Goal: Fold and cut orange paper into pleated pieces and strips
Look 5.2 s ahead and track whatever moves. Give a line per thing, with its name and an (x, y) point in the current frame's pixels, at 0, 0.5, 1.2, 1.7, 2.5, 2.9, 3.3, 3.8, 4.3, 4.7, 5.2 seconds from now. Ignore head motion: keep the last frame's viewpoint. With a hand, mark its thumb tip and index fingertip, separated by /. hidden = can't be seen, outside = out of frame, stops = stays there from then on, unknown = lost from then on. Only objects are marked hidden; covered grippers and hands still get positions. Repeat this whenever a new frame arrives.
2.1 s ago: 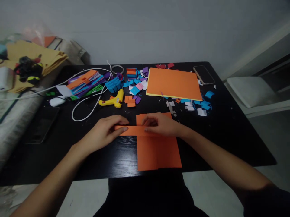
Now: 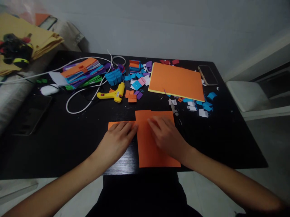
folded orange paper strip: (137, 125) (138, 125) (136, 125) (133, 125) (133, 125) (135, 124) (135, 125) (133, 126) (134, 125) (135, 125) (141, 118)
left hand: (129, 132)/(138, 125) (130, 135)/(138, 127) (111, 135)/(119, 127) (111, 135)/(120, 127) (110, 133)/(111, 126) (143, 136)/(146, 126) (126, 134)/(126, 124) (116, 134)/(119, 124) (116, 134)/(118, 124) (116, 133)/(117, 124) (142, 123)/(141, 121)
right hand: (153, 128)/(147, 121) (150, 133)/(144, 123) (149, 135)/(143, 124) (136, 137)/(134, 125) (149, 134)/(148, 123) (149, 134)/(147, 123) (149, 134)/(147, 124) (137, 133)/(136, 128) (136, 134)/(138, 123) (152, 131)/(151, 123) (155, 124)/(152, 121)

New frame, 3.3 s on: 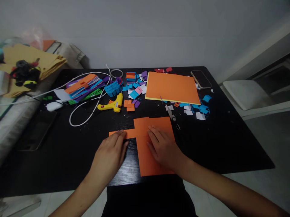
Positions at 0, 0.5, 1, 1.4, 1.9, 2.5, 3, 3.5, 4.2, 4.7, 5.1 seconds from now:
folded orange paper strip: (135, 133) (133, 134) (134, 133) (134, 133) (140, 126) (143, 127) (134, 134) (132, 141) (132, 140) (138, 134) (137, 132)
left hand: (127, 142)/(126, 133) (117, 143)/(119, 133) (117, 143)/(118, 133) (117, 143)/(118, 133) (141, 131)/(141, 128) (141, 131)/(140, 133) (105, 130)/(104, 133) (138, 133)/(137, 136) (142, 129)/(138, 133) (146, 139)/(146, 129) (146, 135)/(143, 132)
right hand: (149, 141)/(147, 131) (137, 141)/(136, 136) (136, 142)/(137, 131) (151, 138)/(150, 130) (154, 131)/(151, 128) (151, 129)/(151, 131) (150, 129)/(151, 132) (152, 131)/(154, 132) (148, 139)/(146, 129) (148, 137)/(146, 127) (149, 130)/(149, 128)

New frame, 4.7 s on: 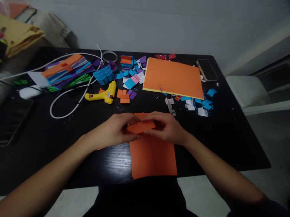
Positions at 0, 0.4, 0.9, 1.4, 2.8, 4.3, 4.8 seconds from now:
folded orange paper strip: (131, 130) (130, 127) (129, 131) (132, 135) (135, 140) (133, 143) (139, 146)
left hand: (140, 136)/(141, 124) (140, 131)/(137, 128) (141, 125)/(143, 118) (139, 126)/(149, 114) (142, 125)/(149, 116) (141, 125)/(147, 117) (144, 127)/(143, 124)
right hand: (143, 133)/(141, 122) (145, 126)/(144, 124) (147, 122)/(149, 113) (149, 118)/(152, 109) (149, 118)/(150, 115) stops

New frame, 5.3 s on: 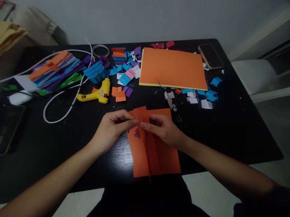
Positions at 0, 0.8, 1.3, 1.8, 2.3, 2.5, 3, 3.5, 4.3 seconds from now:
folded orange paper strip: (149, 142) (138, 125) (137, 123) (135, 121) (133, 119) (129, 117) stops
left hand: (139, 122)/(137, 124) (124, 106)/(122, 117) (138, 117)/(132, 127) (136, 116)/(131, 126) (138, 119)/(134, 129) (134, 116)/(131, 125) (133, 116)/(130, 124) (137, 119)/(134, 126) (138, 120)/(137, 129)
right hand: (139, 125)/(142, 127) (137, 130)/(142, 133) (138, 131)/(140, 135) (138, 132)/(141, 136) (138, 133)/(141, 137) (138, 133)/(142, 136) (139, 127)/(140, 133) stops

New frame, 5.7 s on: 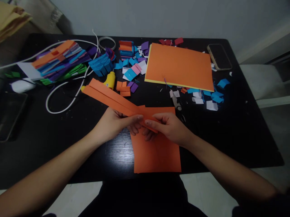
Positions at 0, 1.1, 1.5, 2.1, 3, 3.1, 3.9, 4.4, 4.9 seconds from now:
folded orange paper strip: (121, 105) (111, 101) (112, 101) (117, 106) (114, 103) (115, 102) (132, 110) (133, 112) (142, 122)
left hand: (143, 117)/(141, 123) (141, 115)/(138, 119) (140, 115)/(138, 119) (144, 119)/(143, 124) (142, 115)/(139, 120) (141, 114)/(138, 120) (140, 113)/(135, 122) (130, 103)/(125, 113) (140, 115)/(134, 124)
right hand: (144, 122)/(145, 130) (145, 122)/(147, 127) (145, 122)/(145, 126) (145, 122)/(148, 124) (145, 122)/(149, 123) (146, 121)/(150, 124) (143, 125)/(146, 130) (144, 125)/(146, 130) (142, 128)/(150, 132)

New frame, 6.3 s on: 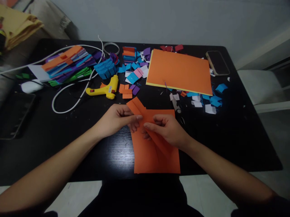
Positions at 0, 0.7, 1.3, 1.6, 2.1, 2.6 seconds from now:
folded orange paper strip: (150, 127) (150, 129) (151, 128) (153, 133) (157, 147) (158, 149)
left hand: (144, 118)/(140, 123) (148, 125)/(144, 128) (150, 127)/(146, 131) (152, 131)/(146, 136) (153, 141)/(146, 145) (152, 136)/(147, 142)
right hand: (144, 124)/(155, 129) (146, 122)/(151, 127) (147, 121)/(153, 125) (146, 123)/(151, 126) (146, 121)/(152, 125) (146, 121)/(149, 123)

